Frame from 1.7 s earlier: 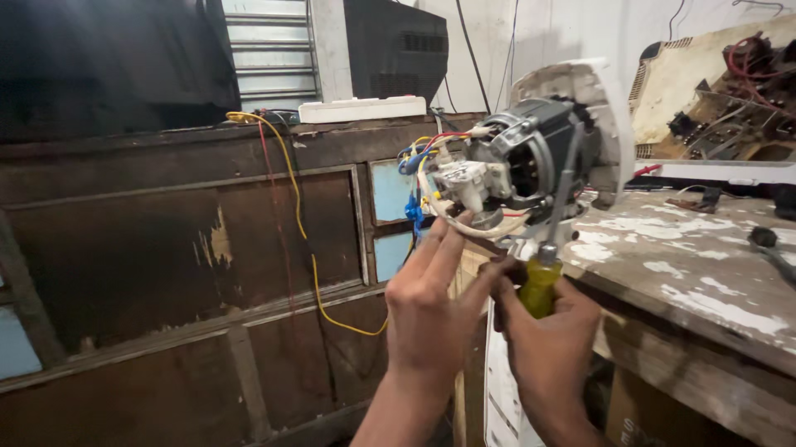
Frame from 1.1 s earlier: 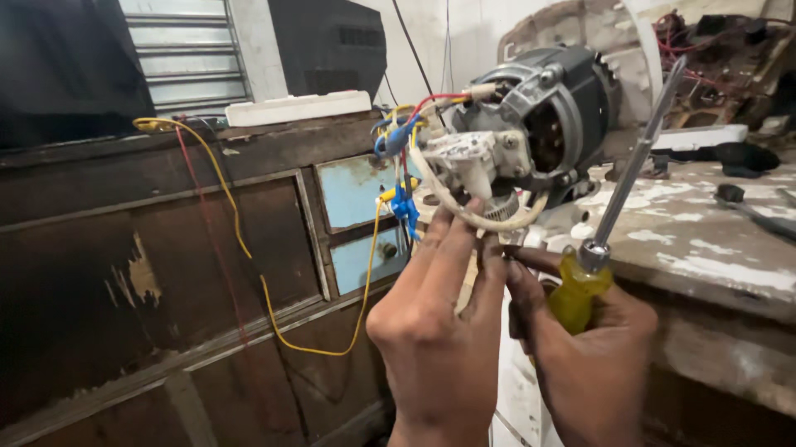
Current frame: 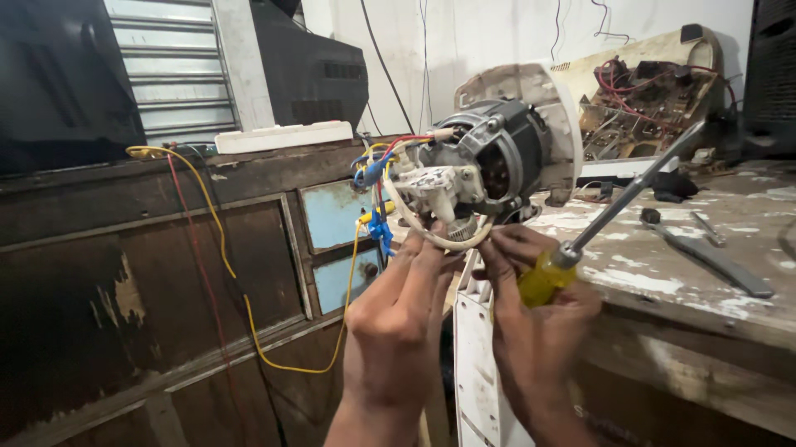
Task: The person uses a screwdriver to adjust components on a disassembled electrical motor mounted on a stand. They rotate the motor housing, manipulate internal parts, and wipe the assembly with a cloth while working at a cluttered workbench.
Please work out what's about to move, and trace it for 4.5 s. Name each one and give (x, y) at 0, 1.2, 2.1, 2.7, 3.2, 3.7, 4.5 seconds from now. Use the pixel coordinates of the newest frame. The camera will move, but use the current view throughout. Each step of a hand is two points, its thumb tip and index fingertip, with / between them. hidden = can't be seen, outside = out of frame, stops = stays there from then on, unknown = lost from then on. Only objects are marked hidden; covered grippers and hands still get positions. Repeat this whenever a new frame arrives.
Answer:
yellow-handled screwdriver: (567, 255) (552, 267) (536, 261) (535, 275) (553, 259) (555, 272) (570, 283)
left hand: (447, 267)/(438, 226) (451, 271)/(446, 234) (452, 267)/(446, 227) (427, 277)/(438, 226) (451, 269)/(445, 235) (453, 265)/(451, 242) (440, 268)/(446, 237)
right hand: (488, 251)/(493, 241) (475, 257)/(481, 241) (461, 267)/(473, 251) (467, 264)/(472, 253) (473, 267)/(486, 261) (472, 272)/(490, 251) (482, 264)/(490, 246)

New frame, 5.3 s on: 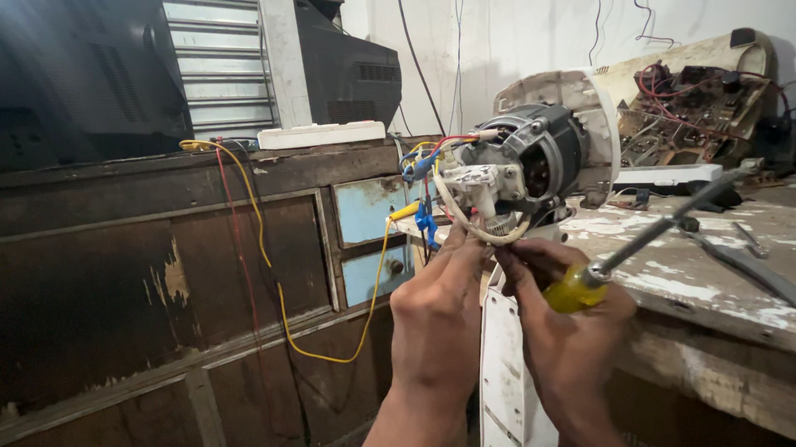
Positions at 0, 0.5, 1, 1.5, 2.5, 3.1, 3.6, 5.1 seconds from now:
yellow-handled screwdriver: (595, 274) (617, 265) (646, 272) (693, 272) (697, 328) (656, 333) (645, 339) (675, 314)
grey fan motor assembly on white stand: (525, 156) (528, 156) (552, 149) (559, 148) stops
left hand: (472, 261)/(479, 231) (466, 260)/(482, 224) (496, 233)/(518, 197) (510, 238)/(528, 200) (543, 266)/(556, 224) (524, 261)/(542, 224) (528, 255)/(542, 224) (543, 258)/(543, 233)
right hand: (512, 264)/(520, 245) (519, 260)/(523, 246) (548, 259)/(552, 241) (560, 256)/(573, 242) (586, 248)/(594, 223) (553, 276)/(560, 245) (579, 255)/(587, 234) (578, 241)/(594, 237)

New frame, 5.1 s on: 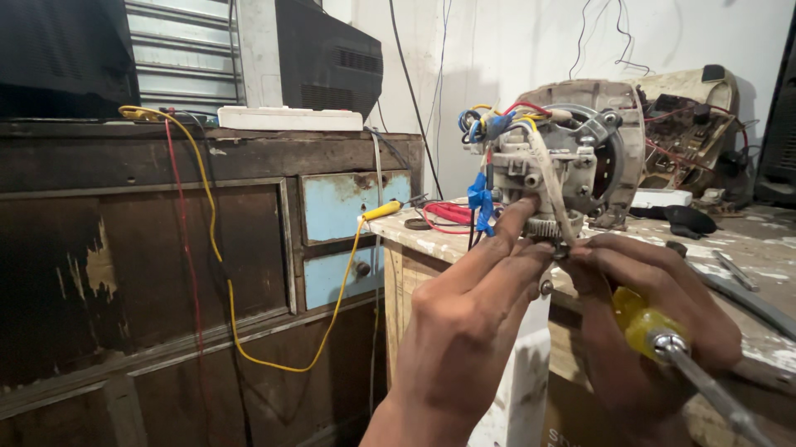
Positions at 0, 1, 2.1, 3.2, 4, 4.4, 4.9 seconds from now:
yellow-handled screwdriver: (668, 344) (598, 334) (590, 318) (597, 318) (575, 308) (520, 375) (509, 355)
grey fan motor assembly on white stand: (567, 156) (540, 162) (534, 162) (536, 163) (520, 161) stops
left hand: (537, 276)/(541, 248) (512, 274)/(515, 247) (485, 265)/(507, 235) (500, 266)/(536, 249) (474, 261)/(494, 249) (477, 244)/(502, 243) (491, 246)/(508, 243)
right hand: (569, 258)/(588, 256) (544, 250)/(571, 213) (538, 240)/(554, 210) (551, 252)/(553, 210) (519, 247)/(533, 206) (491, 378)/(505, 365) (506, 371)/(491, 372)

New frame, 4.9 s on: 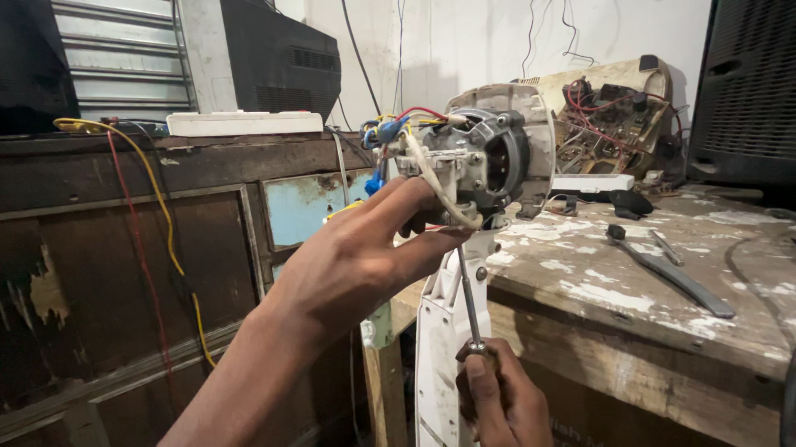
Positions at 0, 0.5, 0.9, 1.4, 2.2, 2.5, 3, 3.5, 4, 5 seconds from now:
yellow-handled screwdriver: (476, 343) (472, 341) (465, 334) (452, 322) (442, 314) (439, 311) (436, 311) (434, 313) (435, 310) (432, 305)
grey fan motor assembly on white stand: (475, 156) (473, 157) (474, 152) (458, 151) (445, 153) stops
left hand: (448, 242)/(464, 238) (434, 240)/(459, 237) (432, 245)/(459, 229) (431, 250)/(442, 216) (447, 291)/(445, 280) (440, 282)/(427, 272) (436, 290)/(435, 273) (431, 293)/(423, 278) (444, 311)/(423, 292) (434, 340)/(423, 292)
right hand: (474, 358)/(461, 360) (466, 357)/(464, 346) (457, 374)/(475, 344) (444, 360)/(451, 329) (446, 345)/(436, 320) (434, 379)/(457, 353) (456, 373)/(444, 353) (445, 386)/(439, 367) (436, 389)/(446, 368) (461, 375)/(419, 380)

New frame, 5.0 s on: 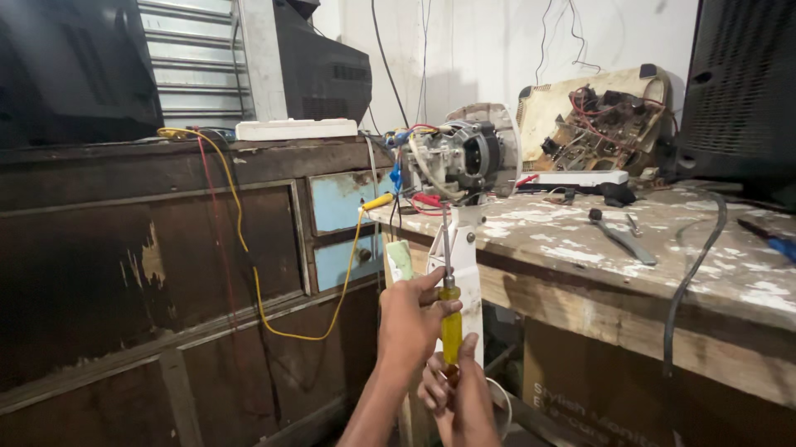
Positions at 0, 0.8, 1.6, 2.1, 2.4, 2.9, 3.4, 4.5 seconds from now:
yellow-handled screwdriver: (449, 279) (449, 279) (453, 279) (453, 282) (451, 283) (452, 291) (458, 293) (448, 300)
left hand: (450, 305)/(441, 268) (454, 300)/(438, 277) (459, 302)/(445, 280) (464, 299)/(446, 278) (460, 288)/(446, 271) (453, 198)/(442, 194) (439, 181)/(439, 187) (449, 280)/(455, 277)
right hand: (473, 338)/(437, 343) (478, 339)/(447, 342) (468, 342)/(458, 341) (478, 343)/(456, 341) (453, 341)/(465, 331) (447, 334)/(465, 314) (455, 333)/(469, 316) (479, 321)/(439, 355)

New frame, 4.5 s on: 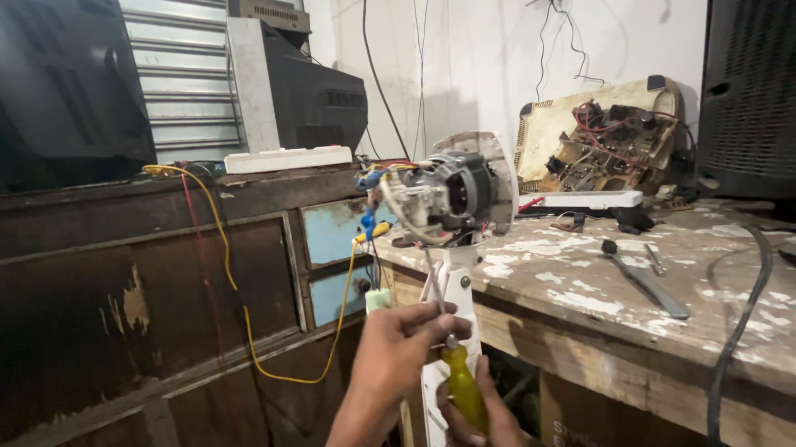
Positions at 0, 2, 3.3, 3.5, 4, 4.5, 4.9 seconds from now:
yellow-handled screwdriver: (450, 339) (463, 343) (446, 337) (445, 340) (451, 343) (457, 353) (455, 360)
grey fan motor assembly on white stand: (448, 190) (464, 189) (453, 195) (457, 193) (457, 194) (470, 195) (444, 201)
left hand: (448, 321)/(456, 316) (455, 222)/(428, 234) (420, 236)/(413, 227) (431, 227)/(422, 224) (426, 228)/(424, 227) (444, 232)/(433, 234) (415, 249)/(407, 240)
right hand: (486, 360)/(443, 399) (486, 378)/(463, 414) (426, 355)/(464, 319) (424, 350)/(463, 315) (426, 350)/(449, 311) (408, 362)/(421, 327) (423, 395)/(420, 370)

